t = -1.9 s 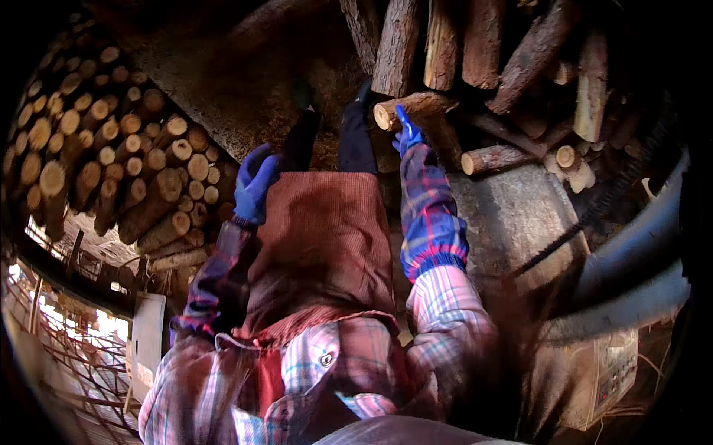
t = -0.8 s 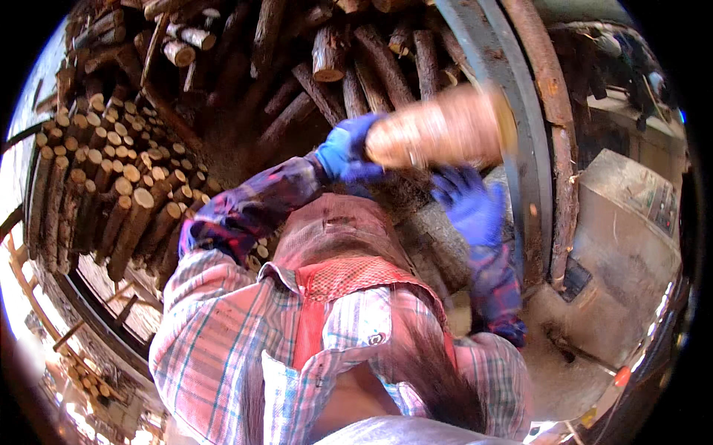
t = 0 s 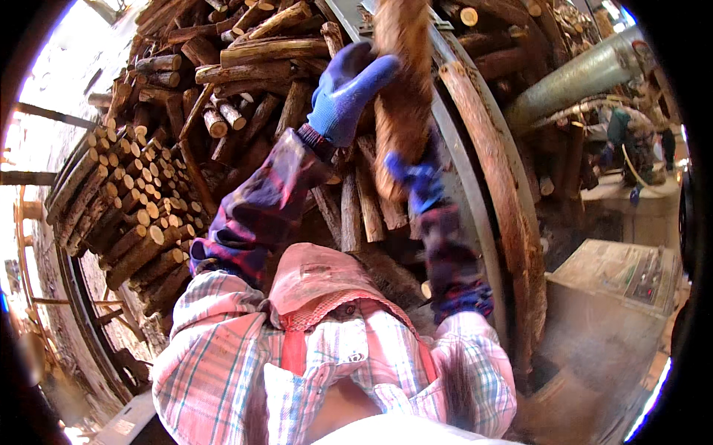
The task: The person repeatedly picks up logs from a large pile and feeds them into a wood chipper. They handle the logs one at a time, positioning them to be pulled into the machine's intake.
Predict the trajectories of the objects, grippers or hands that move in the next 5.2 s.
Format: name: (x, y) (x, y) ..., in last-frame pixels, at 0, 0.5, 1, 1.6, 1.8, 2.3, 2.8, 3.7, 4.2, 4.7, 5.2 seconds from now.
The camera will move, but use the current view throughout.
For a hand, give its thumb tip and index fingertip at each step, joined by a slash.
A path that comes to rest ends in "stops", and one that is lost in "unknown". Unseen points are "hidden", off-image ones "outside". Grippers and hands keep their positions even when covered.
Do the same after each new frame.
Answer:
flaky-barked log with yellow patches: (401, 89) (419, 25) (432, 47) (371, 44) (371, 44) (371, 44) (491, 161) (522, 270) stops
slim log with an orange scar: (333, 39) (333, 39) (333, 39) (347, 62) (345, 81) (312, 149) (446, 67) (413, 91) (476, 41) (457, 75) (472, 114)
left hand: (397, 73)/(384, 56) (281, 205)/(273, 199) (272, 192)/(271, 192) (236, 251)/(238, 255) (243, 227)/(245, 230) (309, 150)/(314, 152) (463, 78)/(460, 39) (411, 127)/(402, 109) (366, 104)/(357, 80) (263, 212)/(259, 220) (279, 222)/(280, 222)
right hand: (388, 142)/(417, 97) (436, 68)/(453, 42) (461, 93)/(480, 72) (344, 105)/(371, 92) (340, 109)/(358, 103) (305, 179)/(316, 169) (505, 198)/(521, 195) (376, 183)/(422, 160) (463, 56)/(491, 38) (462, 123)/(486, 103) (374, 182)/(387, 164)

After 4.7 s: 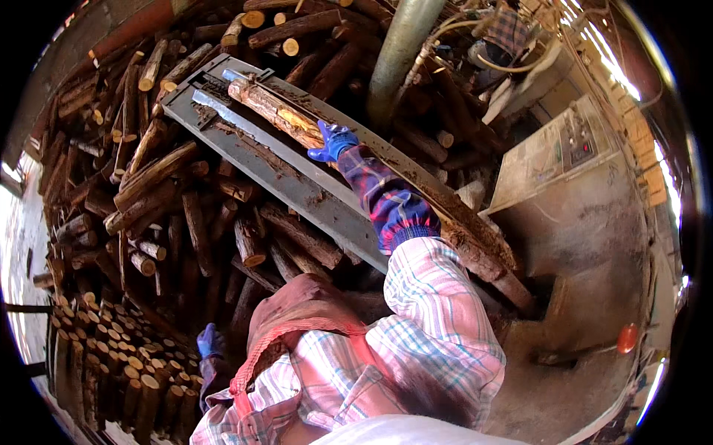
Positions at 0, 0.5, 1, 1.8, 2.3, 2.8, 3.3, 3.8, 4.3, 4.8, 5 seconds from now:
slim log with an orange scar: (284, 117) (309, 142) (309, 142) (309, 142) (309, 142) (309, 142) (309, 142) hidden hidden hidden hidden
thick log with stringy orange bark: (156, 175) (156, 175) (156, 175) (144, 187) (154, 180) (195, 242) (303, 110) (272, 159) stops
thick rough brown log: (197, 231) (197, 231) (197, 231) (197, 231) (197, 231) (197, 231) (197, 231) (197, 231) (218, 214) (204, 270) (210, 307)
left hand: (213, 321)/(213, 330) (229, 322)/(230, 322) (232, 337)/(235, 339) (111, 205)/(114, 203) (161, 202)/(145, 189) (173, 227)/(189, 219) (218, 230)/(223, 229) (226, 313)/(231, 314) (230, 349)/(232, 351) (193, 271)/(205, 267) (193, 296)/(206, 296)
right hand: (311, 153)/(323, 120) (265, 250)/(267, 229) (241, 183)/(231, 162) (249, 188)/(245, 170) (182, 176)/(183, 187) (217, 265)/(221, 244) (311, 128)/(314, 89) (218, 220)/(219, 192) (223, 176)/(219, 175) (193, 267)/(195, 251) (204, 289)/(206, 289)

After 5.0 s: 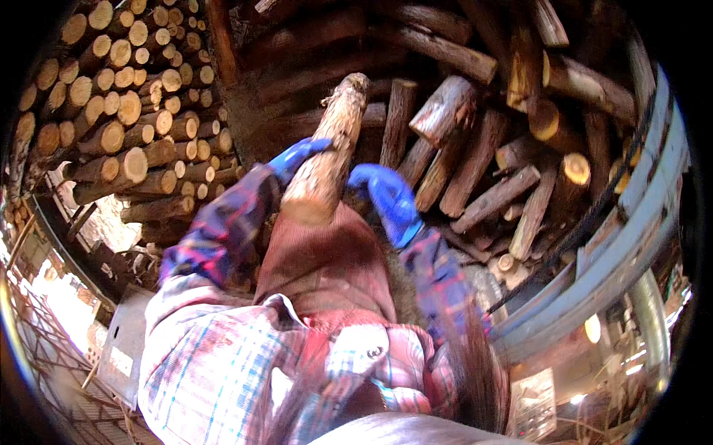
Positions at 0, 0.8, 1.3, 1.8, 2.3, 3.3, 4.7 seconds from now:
thick rough brown log: (329, 150) (488, 352) (605, 300) (562, 337) (562, 337) (562, 337) hidden
grey-brown barked log: (414, 164) (414, 164) (414, 164) (414, 164) (401, 162) (479, 316) hidden
left hand: (331, 140)/(345, 152) (499, 363)/(531, 339) (374, 239)/(386, 224) (331, 225)/(333, 230) (378, 190)/(376, 184) (495, 261)/(515, 230) (333, 203)/(334, 200)
right hand: (366, 182)/(363, 163) (428, 394)/(495, 385) (567, 320)/(605, 324) (395, 269)/(412, 252) (406, 166)/(408, 164) (432, 322)/(476, 290) (484, 197)/(496, 198)

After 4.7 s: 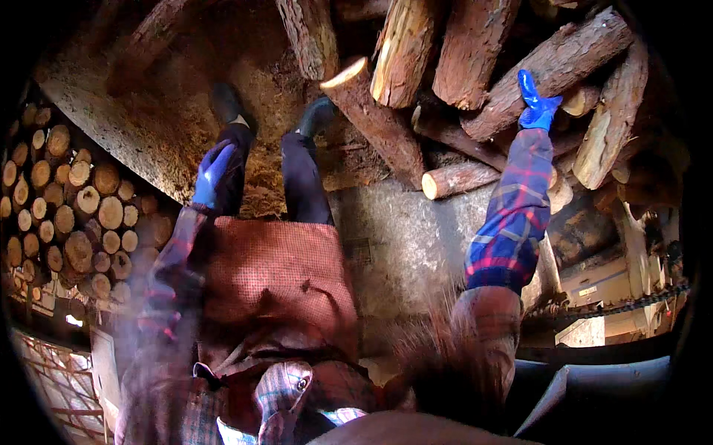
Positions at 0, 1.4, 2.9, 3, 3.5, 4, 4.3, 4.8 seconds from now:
yellow-streaked log with peeling bark: (403, 50) (403, 50) (335, 68) (288, 167) hidden hidden hidden hidden

